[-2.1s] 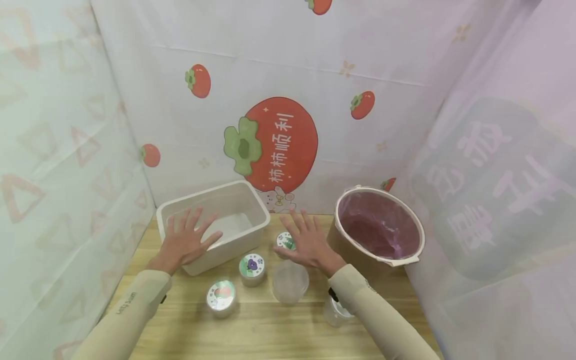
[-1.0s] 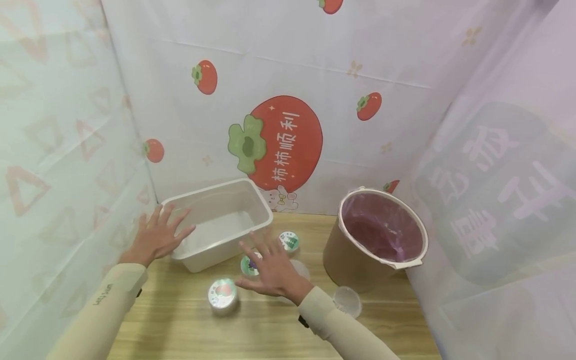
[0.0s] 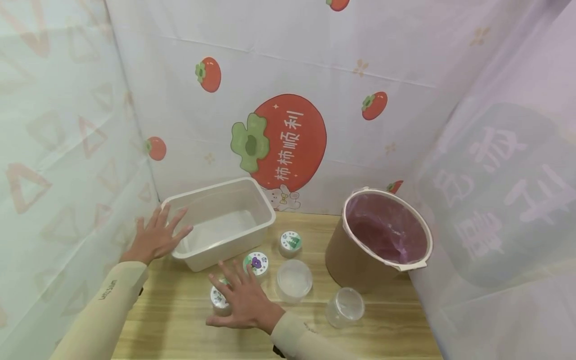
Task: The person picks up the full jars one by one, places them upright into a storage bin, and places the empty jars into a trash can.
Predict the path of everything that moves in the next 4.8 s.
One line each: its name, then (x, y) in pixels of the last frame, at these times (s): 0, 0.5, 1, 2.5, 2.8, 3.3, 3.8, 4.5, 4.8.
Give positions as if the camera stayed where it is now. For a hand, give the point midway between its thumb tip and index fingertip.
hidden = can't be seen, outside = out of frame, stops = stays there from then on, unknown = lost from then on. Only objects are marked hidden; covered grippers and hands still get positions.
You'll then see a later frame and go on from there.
small jar with orange fruit label: (221, 297) (221, 297) (221, 294) (228, 258) (231, 240) (227, 217) (216, 212) (217, 217) (218, 220)
right hand: (206, 299) (203, 306) (209, 307) (221, 262) (225, 242) (222, 218) (211, 211) (212, 215) (214, 217)

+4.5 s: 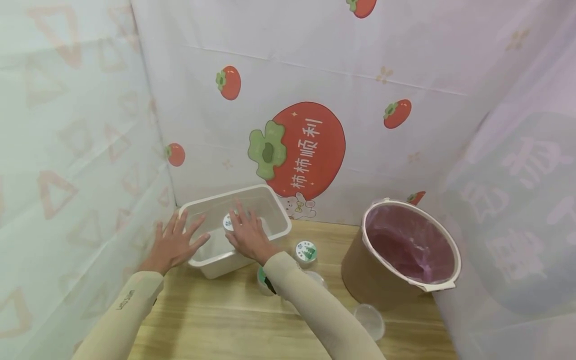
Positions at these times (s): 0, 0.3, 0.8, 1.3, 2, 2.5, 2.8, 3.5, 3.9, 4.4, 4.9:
small jar with orange fruit label: (232, 224) (233, 227) (232, 235) (237, 238) (243, 242) stops
right hand: (228, 222) (230, 224) (227, 231) (225, 228) (242, 229) (259, 227) (271, 223) (291, 227) (296, 236) (297, 245) (301, 250)

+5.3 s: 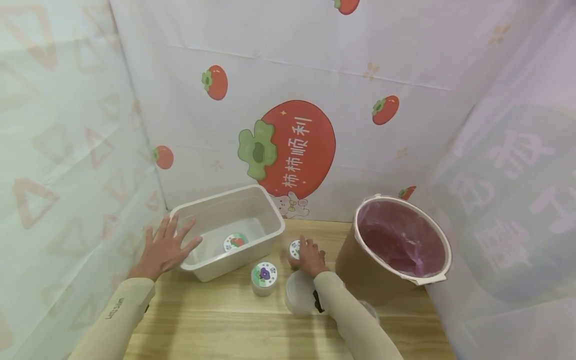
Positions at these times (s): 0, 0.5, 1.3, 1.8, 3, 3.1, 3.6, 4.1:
small jar with green plant label: (299, 252) (302, 240) (305, 212) (290, 201) (261, 198) (261, 199) (259, 200) (252, 204)
right hand: (296, 249) (302, 235) (305, 208) (291, 196) (260, 192) (260, 193) (257, 196) (250, 200)

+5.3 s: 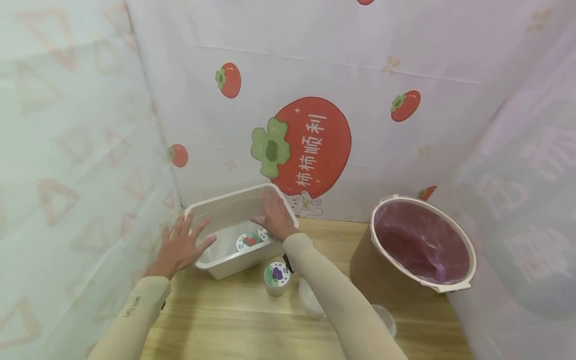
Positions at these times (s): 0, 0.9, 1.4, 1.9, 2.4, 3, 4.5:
left hand: (209, 229) (209, 230) (209, 230) (213, 232) (246, 239) (281, 255) (293, 283)
right hand: (256, 206) (260, 211) (277, 212) (291, 218) (305, 228) (329, 231) (448, 237)

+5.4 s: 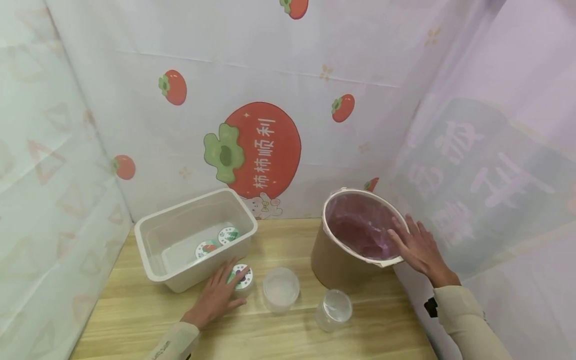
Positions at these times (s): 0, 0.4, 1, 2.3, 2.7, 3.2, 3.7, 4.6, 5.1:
small jar with purple grape label: (240, 279) (241, 279) (253, 269) (296, 217) (321, 210) (350, 219) (353, 243) stops
left hand: (246, 286) (245, 284) (259, 275) (306, 224) (331, 216) (361, 225) (372, 233) (320, 241) (301, 268)

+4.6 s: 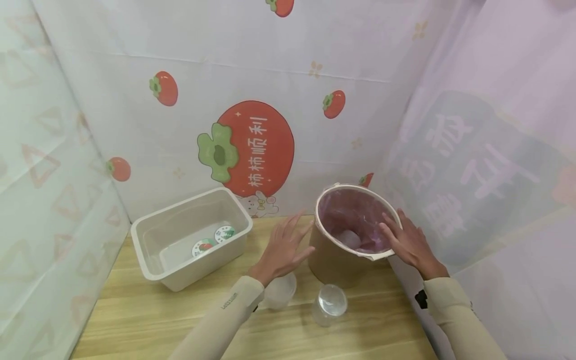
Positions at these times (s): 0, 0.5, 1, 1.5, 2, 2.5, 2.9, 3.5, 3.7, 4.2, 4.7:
wide translucent plastic jar: (280, 288) (280, 288) (280, 288) (278, 283) (277, 284) (278, 284) (288, 261) (300, 222) (306, 211) (333, 200) (364, 208)
left hand: (313, 236) (296, 264) (289, 281) (285, 290) (284, 291) (283, 288) (291, 266) (300, 225) (304, 214) (330, 204) (366, 219)

